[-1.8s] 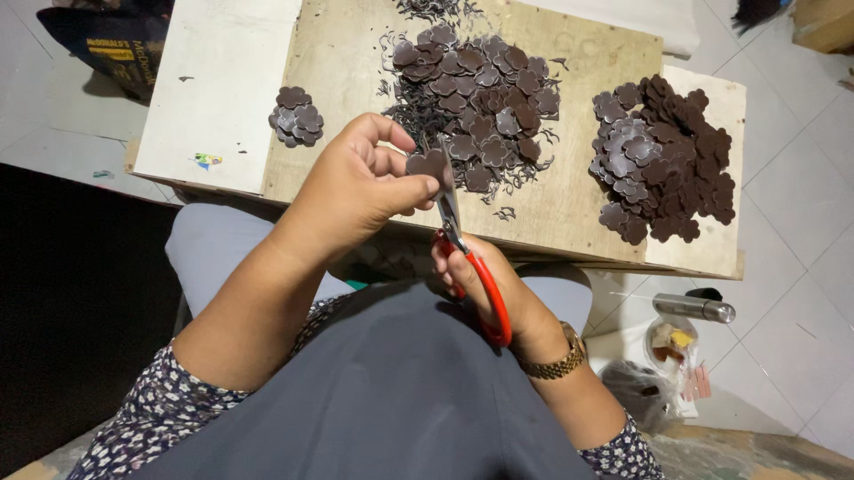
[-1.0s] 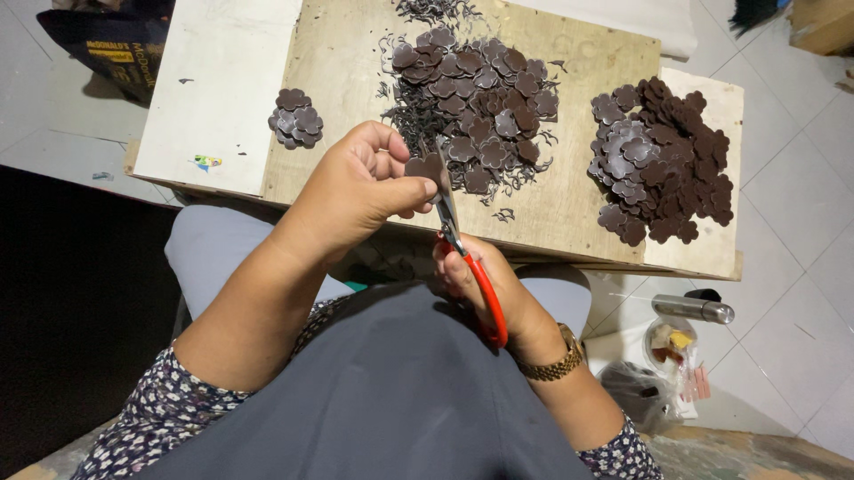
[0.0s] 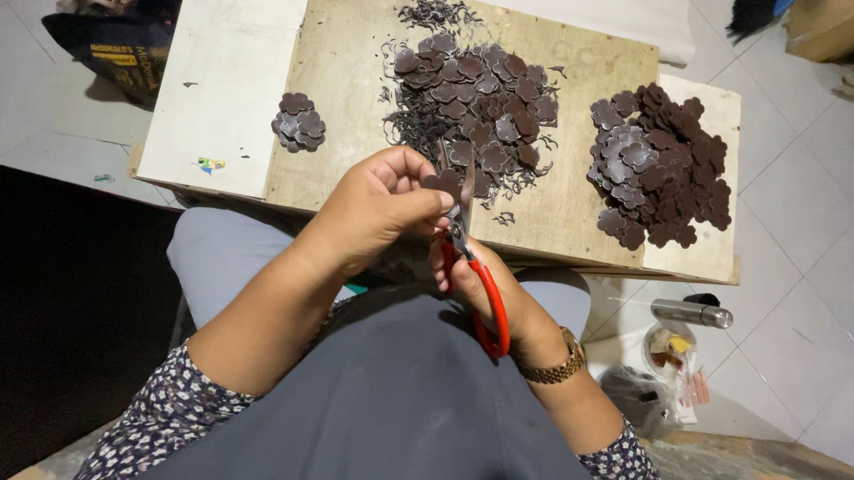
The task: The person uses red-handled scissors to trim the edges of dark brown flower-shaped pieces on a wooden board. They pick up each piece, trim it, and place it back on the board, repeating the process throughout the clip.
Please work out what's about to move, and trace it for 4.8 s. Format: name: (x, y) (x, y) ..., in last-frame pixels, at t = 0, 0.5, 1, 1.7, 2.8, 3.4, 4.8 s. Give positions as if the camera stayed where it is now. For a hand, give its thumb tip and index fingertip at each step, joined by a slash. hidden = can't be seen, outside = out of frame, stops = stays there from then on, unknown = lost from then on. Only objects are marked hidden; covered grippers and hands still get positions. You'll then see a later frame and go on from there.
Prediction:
red-handled scissors: (463, 247) (468, 243) (475, 235) (480, 221) (496, 183) (507, 164) (535, 167)
dark brown flower-shaped piece: (442, 187) (449, 195) (461, 198) (443, 179) hidden (333, 117) (333, 117)
left hand: (444, 198)/(432, 187) (448, 196)/(445, 193) (460, 196)/(449, 201) (441, 184)/(439, 173) (390, 146)/(327, 90) (446, 163)/(393, 84) (459, 138)/(436, 70)
right hand: (463, 269)/(429, 256) (465, 261)/(434, 257) (469, 241)/(444, 253) (463, 234)/(466, 250) (500, 190)/(511, 169) (505, 172)/(521, 157) (521, 173)/(539, 158)

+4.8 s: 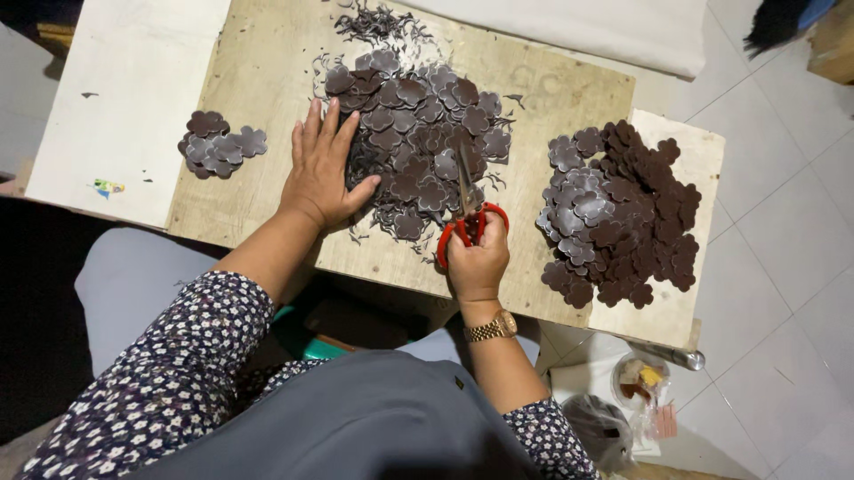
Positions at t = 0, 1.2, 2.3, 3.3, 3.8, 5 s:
red-handled scissors: (471, 213) (463, 210) (469, 225) (503, 249) (526, 266) (372, 273)
dark brown flower-shaped piece: hidden hidden (352, 184) (361, 280) (381, 287) (315, 185)
left hand: (384, 178)/(357, 101) (396, 172)/(394, 163) (345, 145)/(348, 114) (327, 269)/(315, 287) (353, 290)/(351, 287) (309, 196)/(311, 188)
right hand: (456, 219)/(475, 204) (448, 209)/(476, 190) (448, 204)/(474, 199) (410, 264)/(438, 258) (429, 272)/(458, 266) (326, 295)/(337, 277)

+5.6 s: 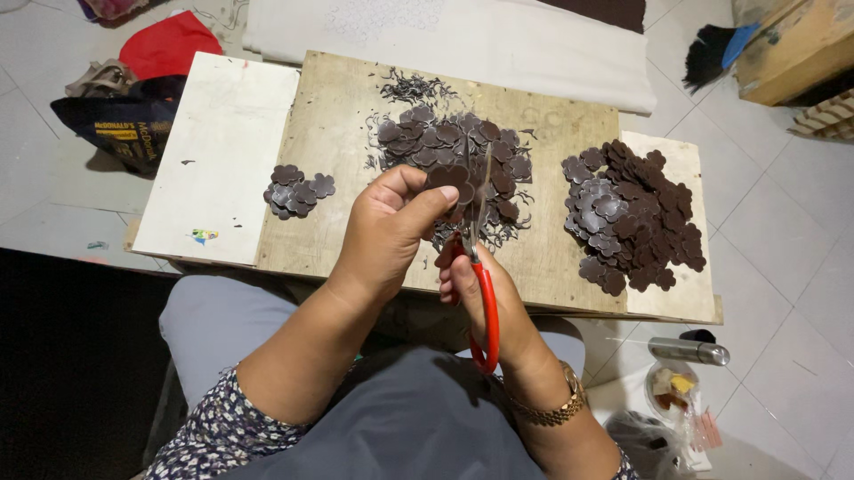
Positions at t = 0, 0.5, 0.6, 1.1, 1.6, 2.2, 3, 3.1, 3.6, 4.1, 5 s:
red-handled scissors: (472, 252) (472, 248) (473, 248) (470, 249) (474, 242) (561, 238) (461, 257) (454, 259) (454, 262) (456, 258) (456, 253)
dark brown flower-shaped piece: (451, 187) (452, 188) (453, 188) (450, 185) (454, 184) (456, 246) (427, 190) (426, 188) (432, 191) (433, 193) (433, 186)
left hand: (446, 193)/(438, 194) (449, 194)/(444, 197) (450, 193)/(442, 196) (446, 193)/(442, 194) (432, 190)/(441, 189) (444, 234)/(447, 214) (423, 197)/(422, 193) (425, 197)/(423, 191) (433, 200)/(428, 197) stops
right hand: (463, 262)/(440, 264) (465, 257)/(435, 259) (466, 256)/(436, 265) (459, 259)/(436, 263) (470, 254)/(437, 256) (487, 252)/(505, 251) (427, 279)/(431, 268) (424, 282)/(424, 278) (432, 274)/(426, 277) (450, 266)/(429, 284) (450, 265)/(431, 283)

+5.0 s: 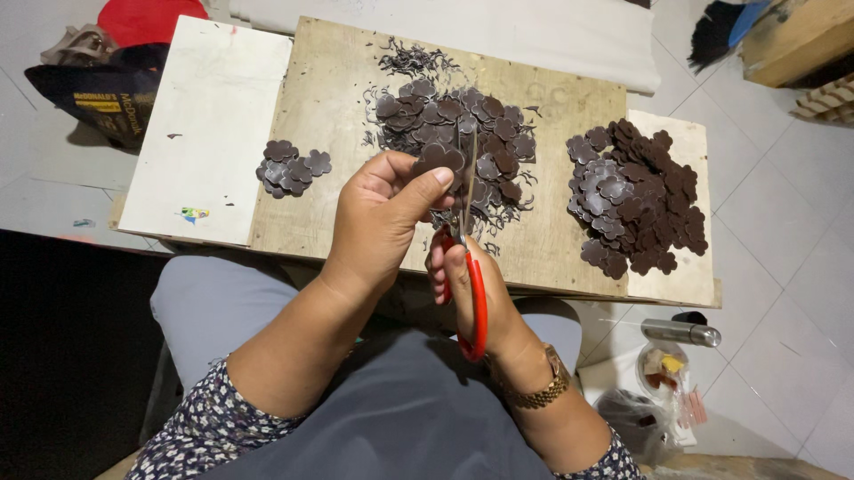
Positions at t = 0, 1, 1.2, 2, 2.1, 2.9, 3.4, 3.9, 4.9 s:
red-handled scissors: (462, 236) (451, 245) (452, 245) (451, 249) (451, 249) (456, 253) (466, 249) (471, 247) (465, 239)
dark brown flower-shaped piece: (439, 164) (415, 167) (415, 167) (416, 177) (415, 177) (430, 189) (442, 191) (449, 198) (442, 192)
left hand: (441, 176)/(434, 176) (417, 174)/(409, 150) (416, 173)/(404, 147) (419, 188)/(402, 154) (419, 188)/(402, 155) (429, 194)/(420, 182) (442, 193)/(435, 186) (448, 199)/(442, 199) (439, 195)/(429, 192)
right hand: (456, 248)/(434, 267) (454, 253)/(440, 285) (453, 254)/(442, 287) (450, 265)/(433, 278) (451, 263)/(433, 278) (456, 277)/(426, 275) (469, 274)/(432, 271) (473, 264)/(436, 269) (465, 247)/(445, 275)

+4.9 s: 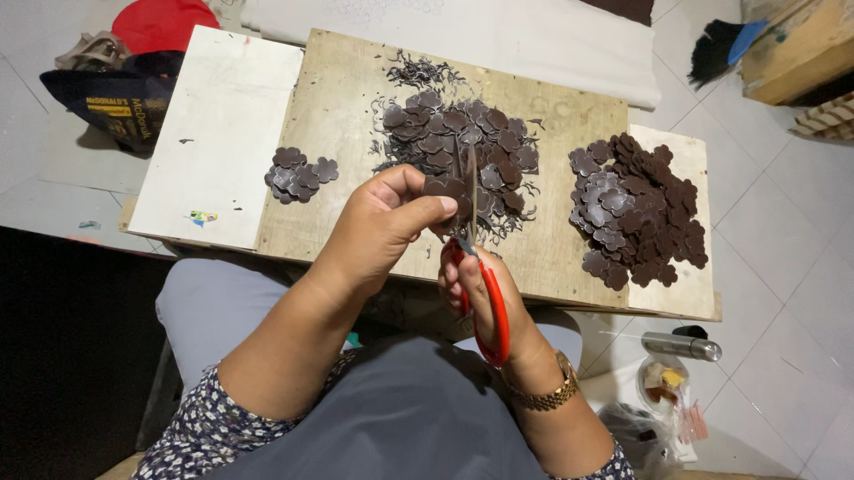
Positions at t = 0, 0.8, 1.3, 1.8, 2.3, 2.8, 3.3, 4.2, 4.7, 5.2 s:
dark brown flower-shaped piece: (448, 200) (433, 188) (427, 183) (418, 179) (428, 185) (428, 186) (422, 182) (424, 183) (432, 188) (429, 188)
left hand: (445, 203)/(436, 200) (432, 194)/(424, 192) (426, 187)/(420, 187) (422, 180)/(417, 179) (435, 190)/(426, 186) (436, 189)/(429, 185) (430, 190)/(424, 173) (430, 193)/(416, 164) stops
right hand: (470, 254)/(450, 282) (464, 259)/(454, 287) (459, 264)/(455, 293) (454, 267)/(453, 296) (463, 259)/(448, 292) (463, 260)/(450, 291) (459, 264)/(451, 294) (461, 266)/(447, 295) stops

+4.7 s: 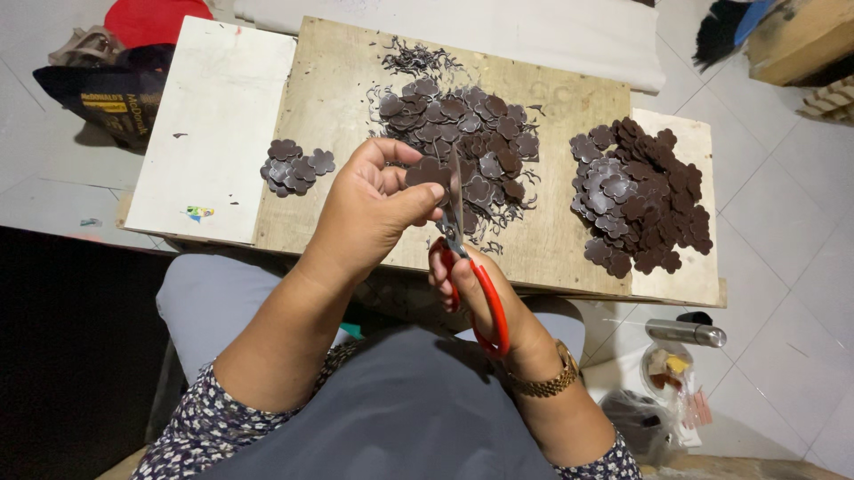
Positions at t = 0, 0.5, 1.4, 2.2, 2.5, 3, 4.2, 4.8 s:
dark brown flower-shaped piece: (428, 177) (425, 178) (423, 176) (434, 188) (435, 188) (443, 198) (454, 202) (445, 197)
left hand: (435, 187)/(420, 161) (431, 186)/(414, 158) (426, 185)/(409, 154) (438, 195)/(427, 182) (438, 195)/(429, 183) (443, 203)/(437, 197) (453, 204)/(445, 207) (442, 196)/(432, 199)

